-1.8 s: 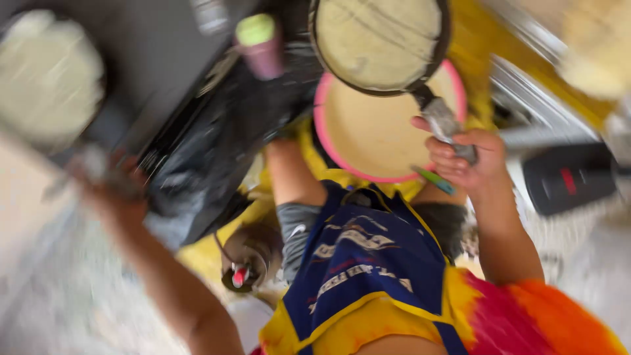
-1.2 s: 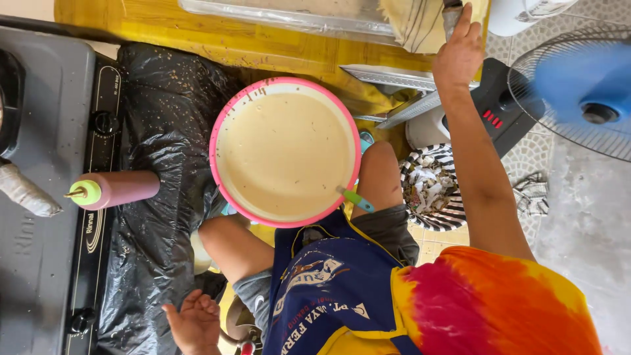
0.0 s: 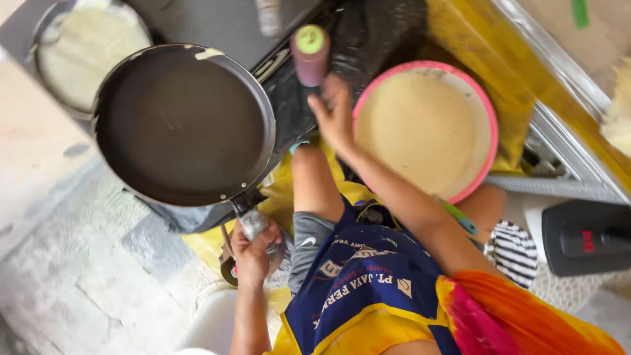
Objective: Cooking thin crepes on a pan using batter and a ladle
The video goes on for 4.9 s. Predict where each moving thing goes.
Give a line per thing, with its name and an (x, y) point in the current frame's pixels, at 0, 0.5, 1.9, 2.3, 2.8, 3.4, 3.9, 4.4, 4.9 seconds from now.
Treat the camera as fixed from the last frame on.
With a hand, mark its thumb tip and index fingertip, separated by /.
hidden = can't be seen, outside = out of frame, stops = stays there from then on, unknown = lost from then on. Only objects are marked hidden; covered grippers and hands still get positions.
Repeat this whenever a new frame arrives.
black crepe pan with wrapped handle: (183, 124) (315, 132) (174, 129) (331, 121) (391, 126) (400, 120) (390, 105) (416, 100) (445, 146)
squeeze bottle with green cap: (311, 56) (403, 111) (309, 52) (296, 56) stops
ladle with green handle: (452, 211) (452, 211) hidden hidden (483, 164) (461, 153) (469, 113) (444, 146) (462, 147)
left hand: (278, 225)/(268, 217) (312, 209)/(305, 219) (251, 237)/(249, 235) (319, 220)/(311, 220) (350, 182)/(328, 189) (363, 159)/(346, 175) (350, 154)/(351, 168) (387, 158)/(386, 171) (395, 196)/(382, 198)
right hand: (306, 102)/(327, 88) (380, 114)/(394, 82) (293, 73)/(324, 31) (411, 180)/(412, 170) (514, 186)/(514, 185) (517, 204)/(521, 178) (512, 175)/(520, 147) (497, 203)/(495, 181) (499, 204)/(513, 182)

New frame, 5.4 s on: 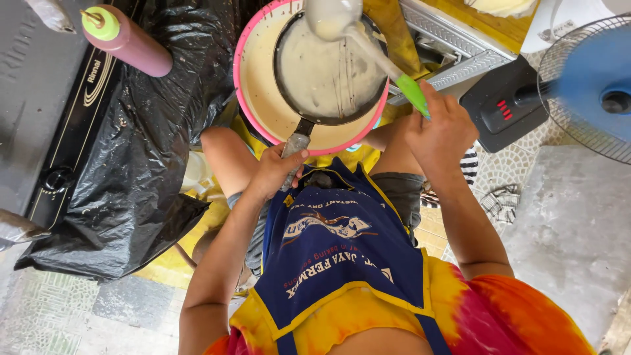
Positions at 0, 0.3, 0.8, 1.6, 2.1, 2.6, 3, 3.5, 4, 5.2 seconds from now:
black crepe pan with wrapped handle: (330, 67) (311, 61) (319, 75) (326, 55) (308, 19) outside outside outside outside outside
black crepe pan with wrapped handle: (49, 14) (49, 14) hidden hidden outside outside outside outside outside (226, 109)
squeeze bottle with green cap: (130, 42) (130, 42) (130, 42) (130, 42) (130, 42) (130, 42) (130, 42) (130, 42) (130, 42) (299, 94)
ladle with green handle: (377, 55) (378, 59) (366, 118) (343, 142) (365, 142) stops
left hand: (308, 150)/(301, 158) (290, 143)/(287, 154) (240, 147)/(240, 135) (276, 142)/(265, 132) (263, 117)/(265, 131) outside outside outside/(55, 53) (264, 118)/(274, 126) (252, 189)/(251, 202)
right hand: (419, 110)/(422, 85) (416, 106)/(423, 85) (391, 136)/(387, 124) (306, 148)/(312, 136) outside outside (427, 19)/(389, 12) (508, 21)/outside outside (273, 116)/(277, 66)

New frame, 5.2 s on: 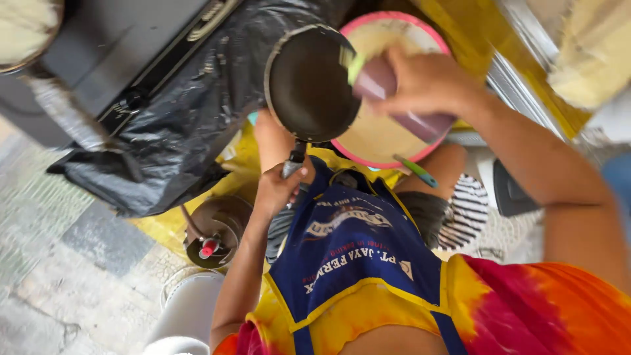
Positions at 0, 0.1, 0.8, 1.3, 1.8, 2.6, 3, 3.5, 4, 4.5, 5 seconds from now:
black crepe pan with wrapped handle: (314, 84) (358, 92) (413, 105) (160, 74) (311, 74) (362, 75) (387, 71) (362, 64) (411, 71) (419, 104) (437, 100)
squeeze bottle with green cap: (399, 97) (423, 137) (476, 158) outside outside stops
ladle with green handle: (408, 165) (408, 165) (408, 165) hidden hidden (475, 123) (449, 104) (464, 70) (449, 107) (469, 108) (519, 103)
left hand: (306, 168)/(298, 181) (333, 168)/(320, 180) (368, 170)/(357, 179) (238, 204)/(236, 212) (293, 179)/(280, 189) (313, 129)/(291, 130) (343, 115)/(330, 133) (326, 134)/(328, 149) (367, 121)/(362, 141) (368, 158)/(354, 163) (381, 174)/(373, 177)
right hand: (370, 108)/(388, 64) (395, 152)/(409, 113) (446, 157)/(464, 133) (284, 12)/outside (371, 138)/(382, 114) (515, 153)/(511, 140) (485, 144)/(489, 118) (493, 118)/(501, 93) (484, 153)/(486, 131) (484, 158)/(491, 139) (526, 165)/(537, 139)

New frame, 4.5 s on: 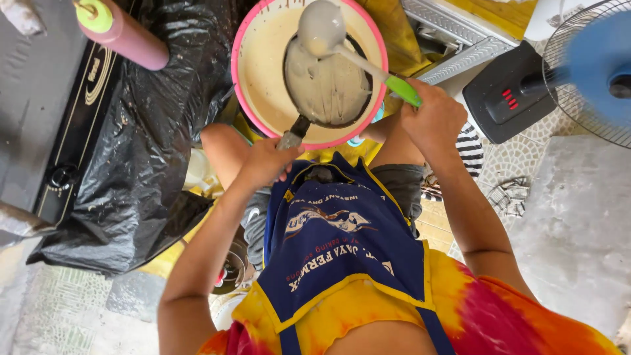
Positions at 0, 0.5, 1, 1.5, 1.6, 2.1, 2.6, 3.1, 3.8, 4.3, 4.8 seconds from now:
black crepe pan with wrapped handle: (328, 79) (342, 68) (341, 68) (354, 74) (353, 73) (333, 65) (337, 62) (323, 69) (305, 53) (282, 64) (267, 79)
ladle with green handle: (365, 65) (384, 46) (366, 75) (369, 59) (369, 59) (410, 45) (410, 38) (381, 99) (361, 129) hidden hidden
left hand: (301, 150)/(293, 158) (319, 160)/(315, 165) (314, 161)/(310, 167) (318, 162)/(316, 169) (315, 159)/(313, 168) (292, 152)/(287, 160) (295, 152)/(291, 160) (261, 146)/(248, 155) (279, 139)/(264, 136) (302, 144)/(298, 158) (295, 148)/(289, 162)
right hand: (411, 106)/(410, 83) (438, 100)/(430, 70) (433, 112)/(419, 85) (429, 100)/(421, 78) (429, 98)/(421, 76) (453, 96)/(459, 76) (451, 91)/(459, 72) (408, 116)/(414, 111) (367, 140)/(369, 127) (61, 68)/(93, 60) (38, 152)/(69, 158)

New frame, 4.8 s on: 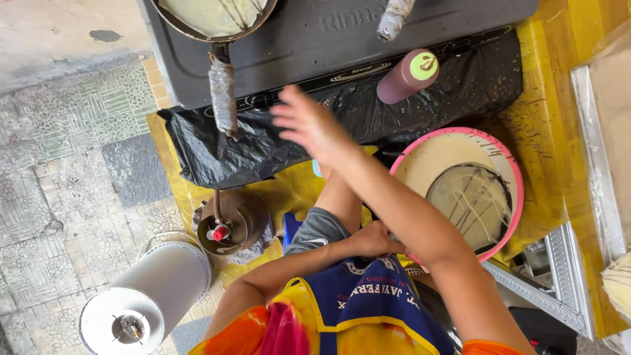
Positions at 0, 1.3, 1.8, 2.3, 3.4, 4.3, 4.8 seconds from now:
black crepe pan with wrapped handle: (215, 10) outside (628, 294) hidden (374, 136) (470, 216) (295, 94)
black crepe pan with wrapped handle: (469, 207) (196, 7) (214, 56) (237, 117) stops
squeeze bottle with green cap: (407, 76) (407, 76) (407, 76) (407, 76) (488, 182) (545, 287) (435, 99)
thin crepe with chocolate stripes: (215, 10) outside (621, 276) hidden outside stops
left hand: (412, 247)/(394, 247) (206, 55)/(213, 74) unknown
right hand: (295, 88)/(281, 90) (595, 307)/(601, 282) (592, 308)/outside outside (462, 156)/(493, 137) (509, 262)/(539, 258) (406, 87)/(442, 76)

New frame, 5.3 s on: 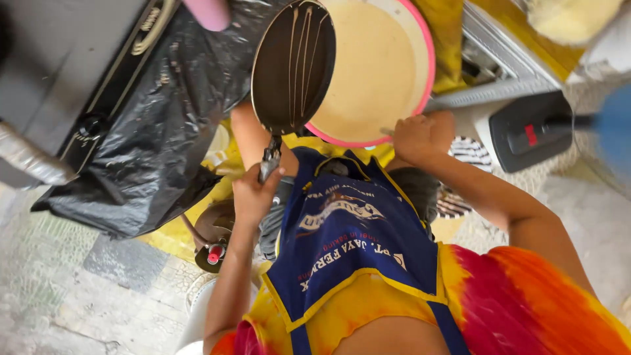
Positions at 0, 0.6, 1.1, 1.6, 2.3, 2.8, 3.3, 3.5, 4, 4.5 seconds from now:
black crepe pan with wrapped handle: (294, 67) (332, 66) (340, 48) (318, 35) (378, 47) (395, 71) (410, 68) (406, 65) (361, 52) (371, 79)
ladle with green handle: (388, 132) (452, 78) (415, 74) (410, 34) (411, 62) (446, 74) (448, 77) (447, 82) (446, 94) (395, 123)
left hand: (282, 168)/(269, 177) (295, 141)/(277, 149) (308, 108)/(301, 128) (290, 113)/(294, 128) (341, 88)/(341, 111) (351, 142)/(341, 150) (359, 148)/(352, 157) (358, 146)/(351, 155) (311, 132)/(289, 129) (307, 130)/(295, 133)
right hand: (396, 132)/(404, 130) (497, 101)/(497, 89) (465, 111)/(468, 84) (452, 87)/(459, 54) (449, 113)/(457, 85) (469, 127)/(480, 108) (481, 132)/(494, 111) (481, 141)/(493, 119) (470, 133)/(475, 120) (414, 144)/(411, 134)

